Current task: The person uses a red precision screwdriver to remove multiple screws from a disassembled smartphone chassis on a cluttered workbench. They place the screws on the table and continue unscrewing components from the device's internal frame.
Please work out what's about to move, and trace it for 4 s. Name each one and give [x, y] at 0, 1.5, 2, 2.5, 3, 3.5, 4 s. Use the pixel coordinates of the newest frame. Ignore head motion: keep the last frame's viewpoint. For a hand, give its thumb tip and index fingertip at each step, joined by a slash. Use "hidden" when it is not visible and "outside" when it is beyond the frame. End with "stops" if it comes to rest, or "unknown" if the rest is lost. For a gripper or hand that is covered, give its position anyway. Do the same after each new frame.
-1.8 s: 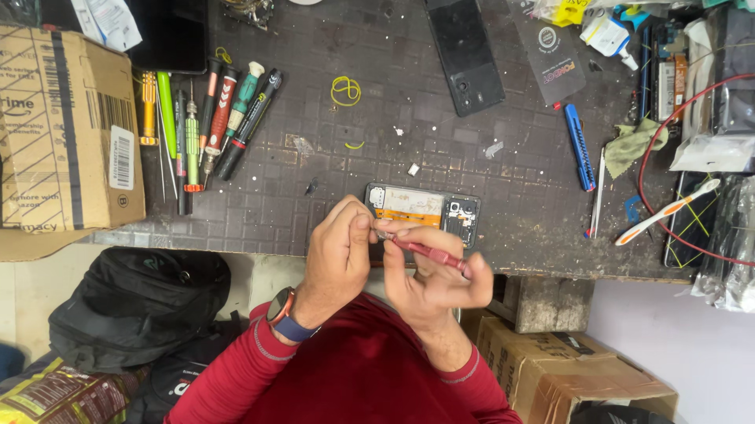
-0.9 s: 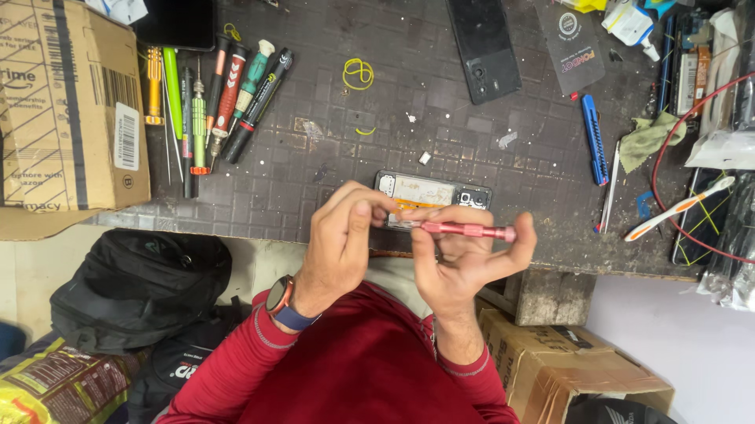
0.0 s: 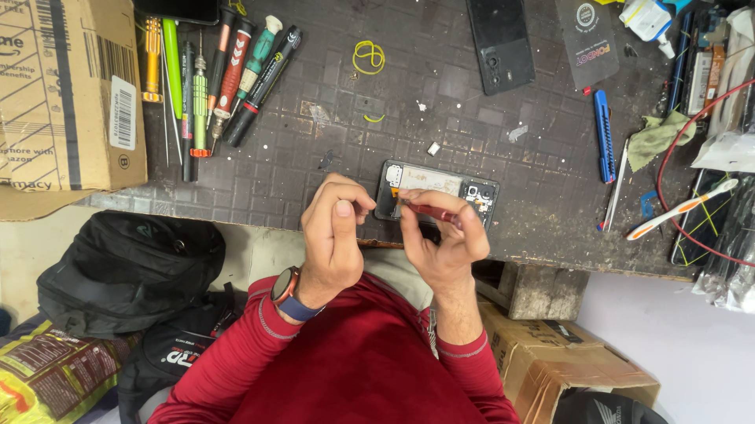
red precision screwdriver: [432, 212] [416, 206] stops
left hand: [343, 199]/[366, 202] [384, 229]/[397, 206] stops
right hand: [405, 205]/[462, 207] [414, 218]/[450, 206] [420, 219]/[451, 201] [418, 223]/[447, 203] [423, 218]/[458, 201] [421, 211]/[458, 196] [415, 217]/[455, 200]

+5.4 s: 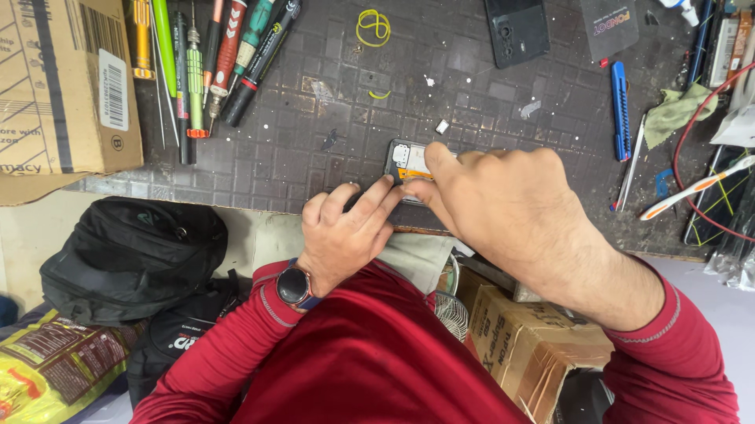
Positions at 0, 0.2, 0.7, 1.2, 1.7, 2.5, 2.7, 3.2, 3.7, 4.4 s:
red precision screwdriver: [423, 179] [421, 182] [425, 184] [450, 181] [539, 145] [529, 160] [545, 156] [585, 142] [601, 181] [506, 241]
left hand: [388, 213]/[400, 186] [389, 212]/[402, 185] [387, 210]/[400, 185] [376, 210]/[391, 181] [379, 211]/[396, 179] [439, 52]/[433, 14] [443, 35]/[433, 20] [445, 29]/[433, 27] [408, 188]/[423, 202] [409, 217]/[429, 222]
right hand: [419, 193]/[459, 180] [420, 194]/[451, 177] [422, 191]/[455, 175] [446, 196]/[484, 180] [557, 151]/[554, 165] [573, 155]/[568, 165] [586, 159]/[576, 164] [598, 163]/[594, 144] [616, 184]/[614, 167] [464, 230]/[568, 229]

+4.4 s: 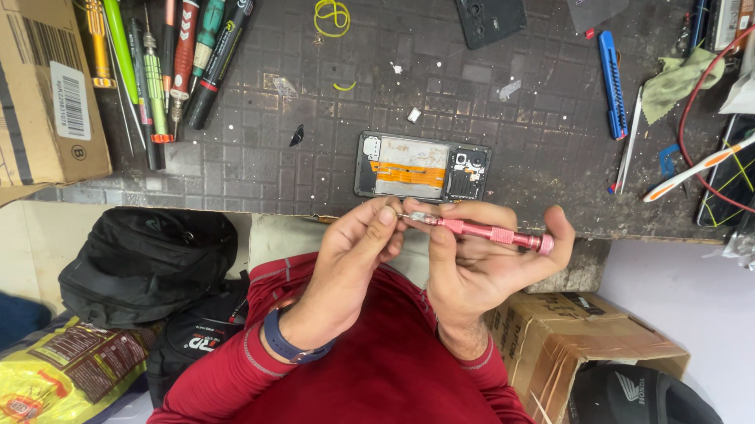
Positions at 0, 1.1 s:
red precision screwdriver: [484, 231] [472, 202]
left hand: [386, 210]/[410, 214] [304, 222]/[331, 201]
right hand: [441, 221]/[548, 214] [430, 201]/[546, 186]

